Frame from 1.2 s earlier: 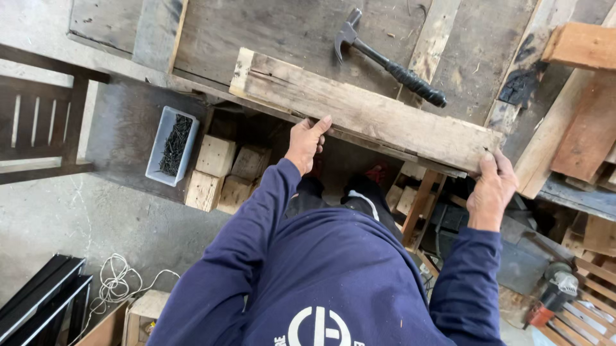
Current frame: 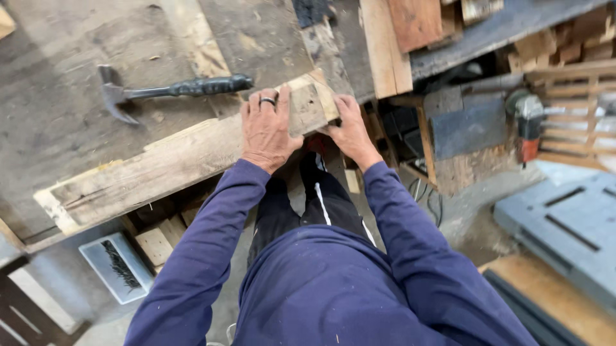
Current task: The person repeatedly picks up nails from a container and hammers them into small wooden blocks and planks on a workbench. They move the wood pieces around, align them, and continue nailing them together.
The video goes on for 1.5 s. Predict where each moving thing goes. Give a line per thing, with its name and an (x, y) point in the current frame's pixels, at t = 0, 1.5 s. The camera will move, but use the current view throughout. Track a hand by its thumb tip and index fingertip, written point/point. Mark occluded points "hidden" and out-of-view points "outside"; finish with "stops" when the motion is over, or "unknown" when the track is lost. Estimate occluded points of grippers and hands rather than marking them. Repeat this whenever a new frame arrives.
weathered wooden plank: (191, 157) (210, 150)
left hand: (300, 136)/(286, 85) (312, 136)/(300, 84)
right hand: (314, 125)/(324, 86) (328, 126)/(332, 92)

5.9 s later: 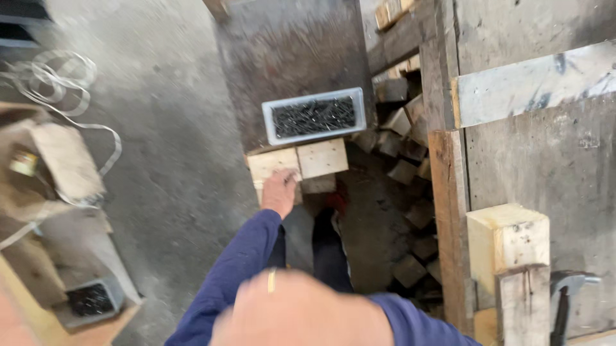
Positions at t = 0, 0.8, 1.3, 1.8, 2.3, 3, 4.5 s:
handful of dark nails: hidden hidden hidden (309, 118) (291, 120) (308, 117) hidden
left hand: (299, 170)/(301, 162) (295, 111)/(291, 101) (301, 102)/(301, 98) (294, 84)/(307, 92) (281, 99)/(297, 89) (299, 89)/(308, 93) (364, 160)/(363, 167)
right hand: (255, 315)/(231, 306) (295, 120)/(294, 98) (310, 111)/(313, 99) (300, 116)/(294, 102) (314, 115)/(314, 102) (326, 98)/(324, 96) (371, 154)/(370, 152)

